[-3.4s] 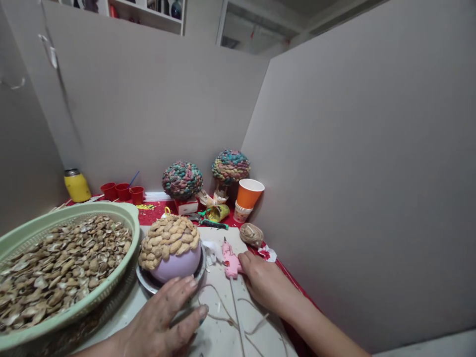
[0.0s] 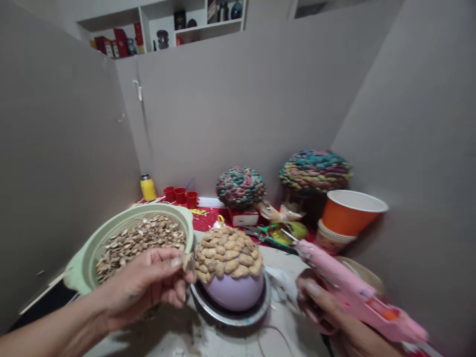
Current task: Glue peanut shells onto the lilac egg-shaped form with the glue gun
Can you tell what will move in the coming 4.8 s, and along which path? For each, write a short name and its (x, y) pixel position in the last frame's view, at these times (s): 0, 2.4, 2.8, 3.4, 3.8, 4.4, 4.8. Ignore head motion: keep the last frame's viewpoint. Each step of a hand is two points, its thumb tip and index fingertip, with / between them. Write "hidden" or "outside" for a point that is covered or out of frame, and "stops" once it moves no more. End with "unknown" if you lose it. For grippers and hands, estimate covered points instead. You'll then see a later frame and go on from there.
pink glue gun: (353, 291) outside (329, 339) outside outside (310, 323) (320, 328)
peanut shell: (187, 263) (276, 335) (276, 329) (269, 339) (271, 344) (269, 324) (276, 334)
left hand: (187, 262)/(190, 268) (280, 348)/(277, 337) (279, 333)/(276, 328) (271, 348)/(271, 339) outside/(267, 343) (281, 337)/(262, 322) (284, 343)/(265, 327)
right hand: (303, 290)/(298, 284) (276, 337)/(280, 348) (283, 327)/(291, 346) outside (278, 347)/outside (273, 320)/(299, 354) (281, 327)/outside

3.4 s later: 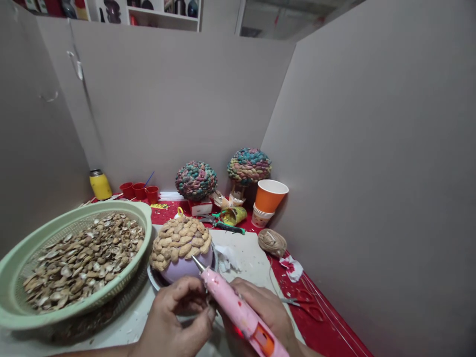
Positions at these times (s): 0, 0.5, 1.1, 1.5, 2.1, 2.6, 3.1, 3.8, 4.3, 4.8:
pink glue gun: (242, 315) (250, 305) (239, 281) (245, 282) (242, 276) (269, 226) (260, 232) (256, 300) (262, 294) (259, 292)
peanut shell: (211, 303) (212, 306) (211, 292) (215, 297) (214, 299) (209, 289) (210, 288) (227, 307) (224, 307) (223, 302)
left hand: (213, 310)/(213, 303) (225, 312)/(209, 307) (218, 298)/(207, 292) (220, 301)/(209, 295) (219, 304)/(217, 302) (213, 288)/(211, 278) (216, 293)/(214, 286) (229, 310)/(223, 297) (226, 308)/(223, 299) (225, 302)/(223, 295)
right hand: (223, 316)/(224, 318) (215, 306)/(221, 319) (214, 287)/(231, 306) (218, 290)/(236, 312) (226, 295)/(221, 305) (251, 228)/(255, 247) (246, 237)/(247, 239) (232, 302)/(235, 309) (238, 296)/(253, 314) (233, 298)/(235, 302)

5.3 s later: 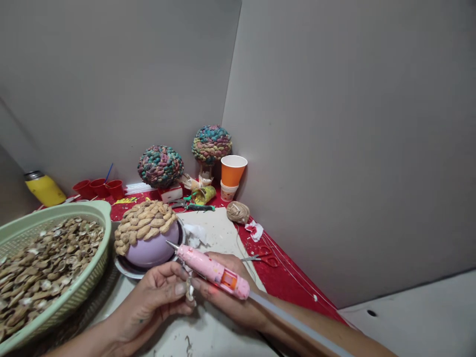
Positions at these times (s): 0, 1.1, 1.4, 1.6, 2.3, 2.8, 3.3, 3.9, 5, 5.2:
pink glue gun: (213, 272) (235, 281) (229, 292) (225, 299) (221, 299) (220, 296) (220, 293) stops
peanut shell: (190, 291) (170, 267) (166, 261) (164, 260) (165, 263) (166, 263) (167, 262) (164, 261) (159, 254) (158, 254)
left hand: (189, 285)/(189, 282) (169, 269)/(161, 266) (163, 262)/(155, 256) (163, 261)/(155, 254) (165, 264)/(154, 257) (166, 265)/(154, 257) (165, 265)/(152, 256) (162, 265)/(149, 255) (156, 260)/(145, 250) (155, 257)/(144, 249)
right hand: (192, 283)/(197, 284) (203, 282)/(214, 287) unknown

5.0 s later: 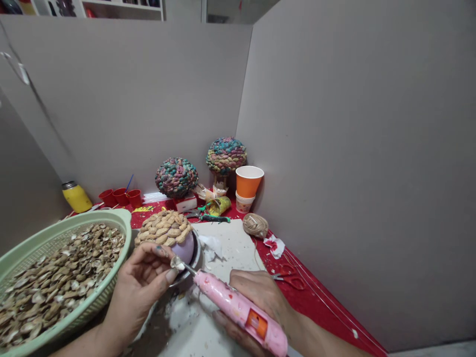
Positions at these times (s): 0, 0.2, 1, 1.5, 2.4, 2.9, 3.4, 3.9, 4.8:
pink glue gun: (238, 309) (238, 310) (238, 316) (237, 314) (236, 312) (230, 247) (228, 250) (217, 257) (217, 257)
peanut shell: (177, 264) (176, 263) (181, 266) (180, 264) (176, 262) (127, 273) (142, 276) (145, 267) (155, 249)
lilac egg form partly covered in shells: (165, 236) (165, 236) (165, 236) (165, 236) (165, 236) (165, 236) (165, 236) (163, 248) (166, 248)
left hand: (174, 269)/(164, 258) (173, 266)/(163, 257) (178, 270)/(168, 261) (178, 268)/(169, 259) (172, 265)/(163, 257) (120, 283)/(100, 279) (132, 283)/(130, 282) (139, 273)/(140, 274) (152, 255)/(155, 254)
right hand: (218, 304)/(238, 315) (216, 305)/(238, 316) (215, 311)/(243, 324) (217, 305)/(241, 323) (216, 307)/(239, 318) (224, 252)/(236, 257) (235, 256)/(238, 249) (169, 256)/(159, 216) (163, 237)/(156, 217)

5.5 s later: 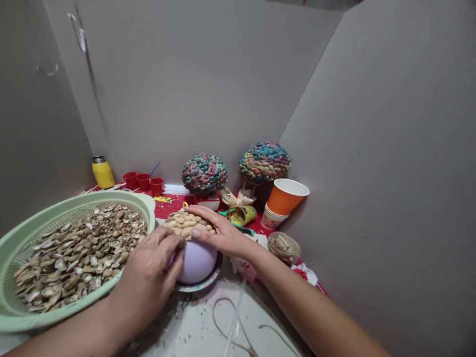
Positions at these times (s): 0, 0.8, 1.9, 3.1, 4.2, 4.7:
left hand: (179, 250)/(186, 246) (174, 254)/(184, 247) (183, 229)/(189, 215) unknown
right hand: (191, 235)/(184, 210) (192, 235)/(188, 201) (202, 235)/(197, 206) (197, 247)/(187, 251) (199, 262)/(190, 258) (197, 257)/(189, 257)

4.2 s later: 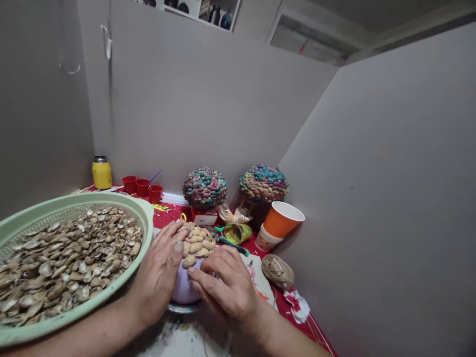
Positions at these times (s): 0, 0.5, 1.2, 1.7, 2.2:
pink glue gun: (259, 291) (259, 291) (259, 291) (257, 294) (245, 287)
lilac egg form partly covered in shells: (190, 263) (190, 263) (181, 258) stops
left hand: (181, 243)/(191, 230) (181, 245)/(189, 229) outside/(231, 349) outside outside
right hand: (199, 279)/(190, 275) (198, 273)/(189, 273) (280, 270)/(284, 282) (254, 300)/(257, 295) (246, 292)/(249, 280)

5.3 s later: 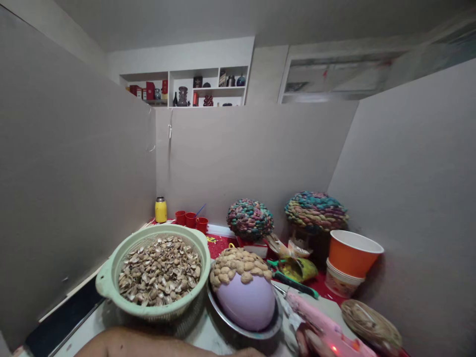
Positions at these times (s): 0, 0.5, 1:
pink glue gun: hidden (331, 334) (355, 342)

